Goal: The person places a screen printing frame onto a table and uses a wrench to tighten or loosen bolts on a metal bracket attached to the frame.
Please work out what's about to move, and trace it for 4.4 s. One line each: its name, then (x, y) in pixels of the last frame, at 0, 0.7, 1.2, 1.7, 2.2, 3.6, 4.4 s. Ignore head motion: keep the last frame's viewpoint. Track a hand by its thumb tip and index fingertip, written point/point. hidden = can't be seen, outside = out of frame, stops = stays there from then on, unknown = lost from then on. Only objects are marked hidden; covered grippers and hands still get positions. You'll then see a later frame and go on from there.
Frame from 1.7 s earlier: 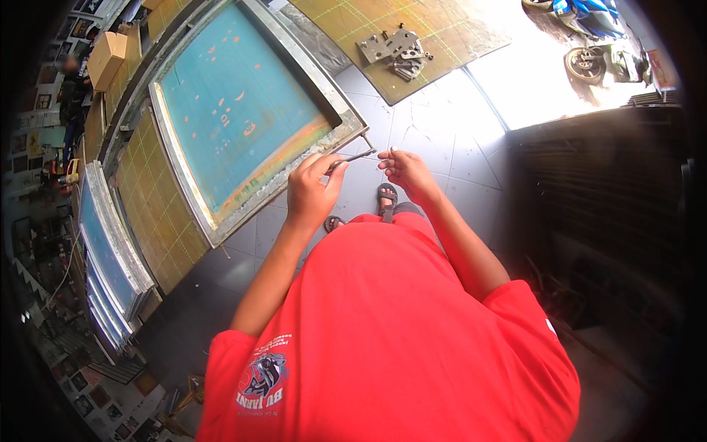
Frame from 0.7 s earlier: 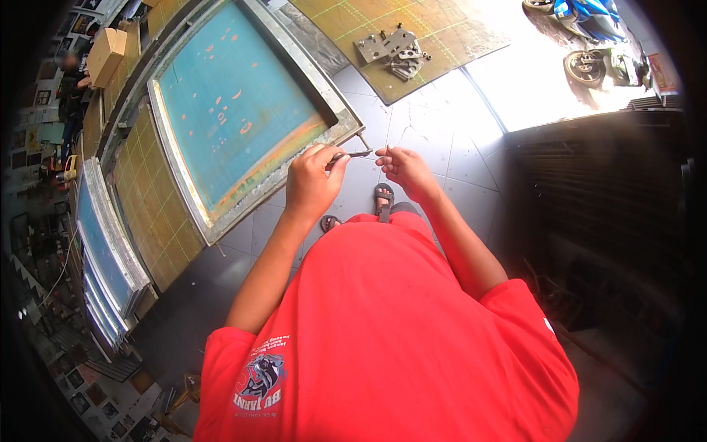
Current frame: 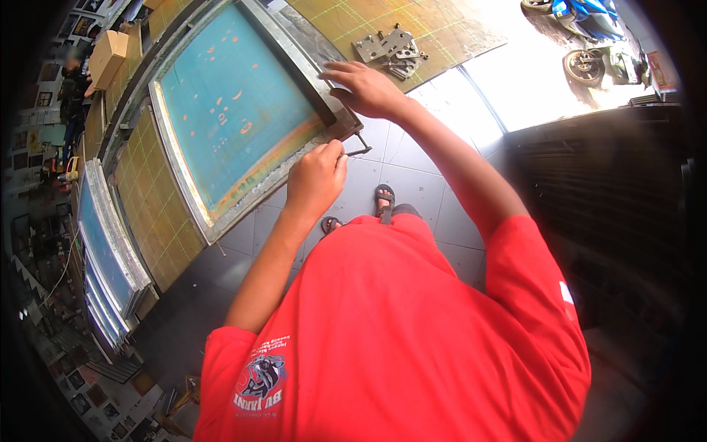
small metal wrench: (345, 155) (349, 161) (368, 154) (384, 141) (379, 139) (364, 151) (366, 152)
left hand: (343, 158)/(339, 157) (348, 167)/(338, 171) (378, 151)/(376, 153) (397, 131)/(400, 122) (390, 132)/(383, 123) (374, 149)/(371, 147) (373, 151)/(367, 148)
right hand: (334, 93)/(324, 78) (320, 104)/(309, 93) (316, 104)/(306, 91) (412, 111)/(410, 122) (383, 122)/(374, 129) (375, 145)/(366, 149) (354, 149)/(342, 155)

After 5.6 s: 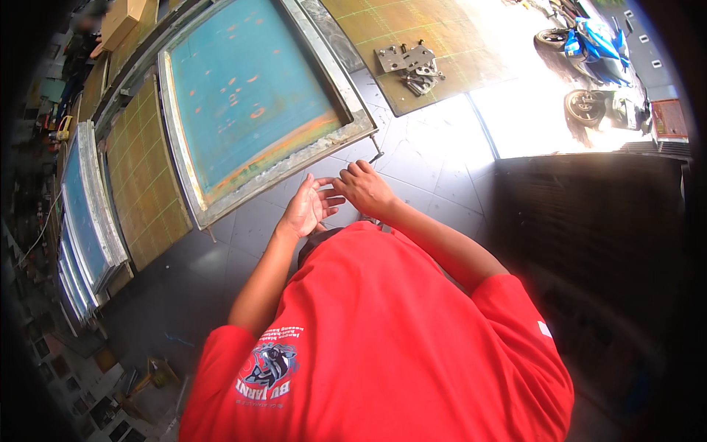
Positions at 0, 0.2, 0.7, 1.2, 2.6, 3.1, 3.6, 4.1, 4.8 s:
small metal wrench: (362, 168) (360, 166) (371, 158) (376, 157) (362, 159) (381, 166) (385, 153) (404, 148) (372, 173)
left hand: (318, 175)/(336, 179) (355, 179)/(344, 162) (385, 156)/(378, 160) (383, 156)/(385, 158) (372, 162)/(375, 171) (386, 163)/(388, 166) (403, 153)/(412, 155) (400, 144)/(424, 146) (368, 174)/(370, 180)
right hand: (346, 192)/(340, 184) (347, 188)/(341, 177) (376, 195)/(372, 180) (379, 165)/(370, 171) (392, 143)/(382, 149) (380, 147)/(378, 153) (386, 149)/(399, 141) (425, 137)/(423, 141) (349, 209)/(341, 197)

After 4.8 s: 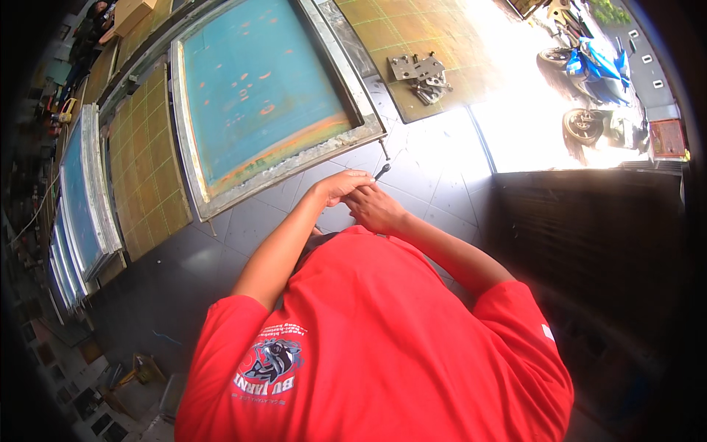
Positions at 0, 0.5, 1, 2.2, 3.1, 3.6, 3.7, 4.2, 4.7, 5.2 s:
small metal wrench: (376, 177) (330, 197) (310, 201) hidden (281, 247) (281, 238) (282, 239) (282, 236) (281, 240) (287, 251)
left hand: (372, 178)/(374, 184) (334, 199)/(332, 208) (314, 206)/(312, 216) (302, 247)/(304, 247) (283, 248)/(283, 246) (283, 241)/(283, 238) (283, 241)/(283, 238) (283, 240)/(283, 236) (283, 242)/(283, 242) (287, 253)/(287, 253)
right hand: (351, 211)/(345, 199) (391, 154)/(378, 165) (384, 153)/(380, 161) (390, 156)/(384, 162) (384, 161)/(385, 167) (386, 156)/(384, 166) (382, 158)/(386, 168) (389, 158)/(382, 165) (391, 155)/(383, 164) (395, 153)/(391, 164)

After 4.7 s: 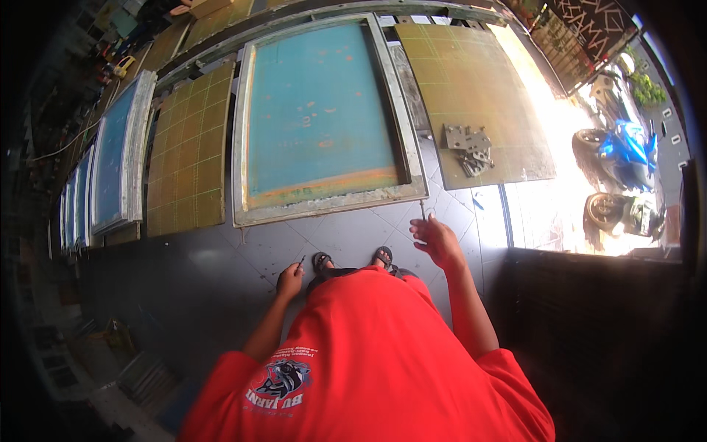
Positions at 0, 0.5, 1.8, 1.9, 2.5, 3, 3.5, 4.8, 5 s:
small metal wrench: (299, 264) (301, 276) (402, 225) (406, 222) (418, 219) (413, 218) (409, 217) (433, 216) (447, 214)
left hand: (300, 267)/(300, 267) (301, 278)/(300, 278) (392, 228)/(382, 231) (401, 224)/(390, 227) (410, 221)/(401, 220) (415, 220)/(413, 217) (404, 222)/(397, 220) (424, 224)/(428, 219) (415, 212)/(424, 217)
right hand: (426, 215)/(416, 221) (430, 214)/(423, 223) (434, 228)/(427, 224) (433, 227)/(426, 222) (422, 219)/(418, 216) (422, 221)/(419, 218) (425, 217)/(418, 216) (457, 208)/(456, 206) (464, 206)/(473, 201)

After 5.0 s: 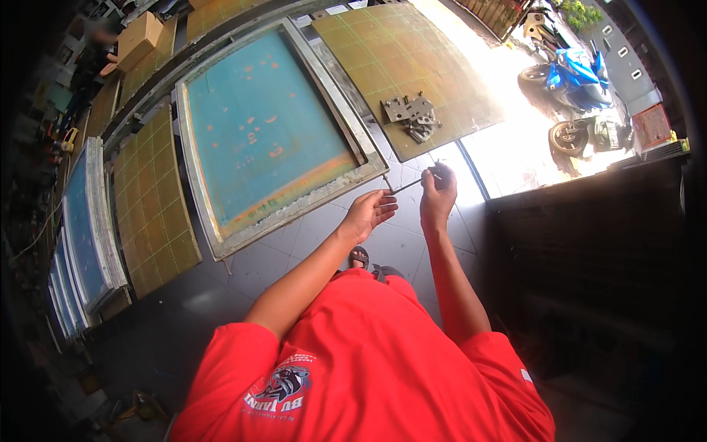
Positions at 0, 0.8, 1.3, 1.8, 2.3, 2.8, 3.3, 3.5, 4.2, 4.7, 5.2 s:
small metal wrench: (411, 183) (373, 214) (388, 199) (390, 197) (396, 192) (396, 194) (410, 183) (387, 198) (373, 210) (387, 197) (395, 193)
left hand: (380, 192)/(390, 194) (394, 196)/(396, 199) (391, 199)/(383, 198) (390, 201)/(384, 202) (406, 193)/(408, 195) (403, 192)/(407, 187) (384, 187)/(399, 188) (382, 184)/(397, 190) (389, 202)/(387, 201) (391, 198)/(383, 200) (401, 194)/(397, 200)
right hand: (425, 171)/(433, 164) (398, 198)/(403, 180) (395, 188)/(390, 190) (395, 187)/(396, 189) (394, 190)/(401, 183) (403, 189)/(396, 194) (421, 175)/(426, 169) (367, 222)/(358, 208) (398, 187)/(390, 187) (393, 186)/(389, 190) (408, 190)/(391, 201)

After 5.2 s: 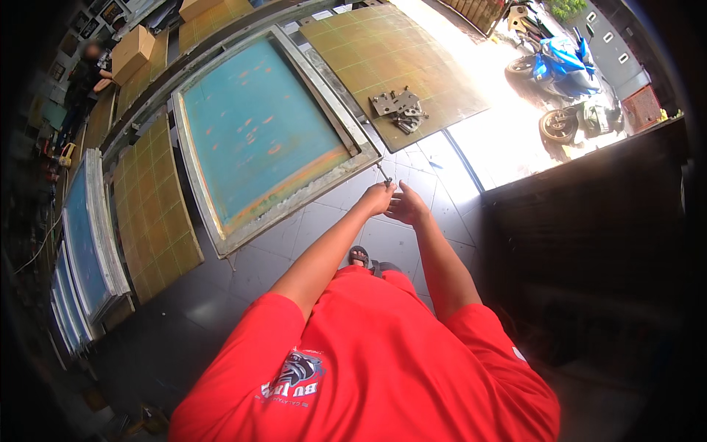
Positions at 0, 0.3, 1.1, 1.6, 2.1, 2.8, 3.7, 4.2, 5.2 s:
small metal wrench: (388, 185) (385, 186) (390, 176) (375, 189) (372, 191) (396, 182) (374, 191) (381, 192) (382, 185)
left hand: (394, 185)/(391, 192) (390, 185)/(385, 188) (390, 184)/(395, 183) (384, 181)/(388, 180) (384, 180)/(387, 180) (333, 189)/(319, 166) (331, 188)/(324, 168) (367, 197)/(361, 181) (390, 184)/(383, 183)
right hand: (400, 181)/(385, 194) (383, 183)/(372, 185) (390, 169)/(393, 159) (351, 214)/(348, 204) (361, 193)/(353, 198) (394, 183)/(398, 184) (351, 208)/(356, 208) (361, 211)/(363, 207) (383, 182)/(367, 189)

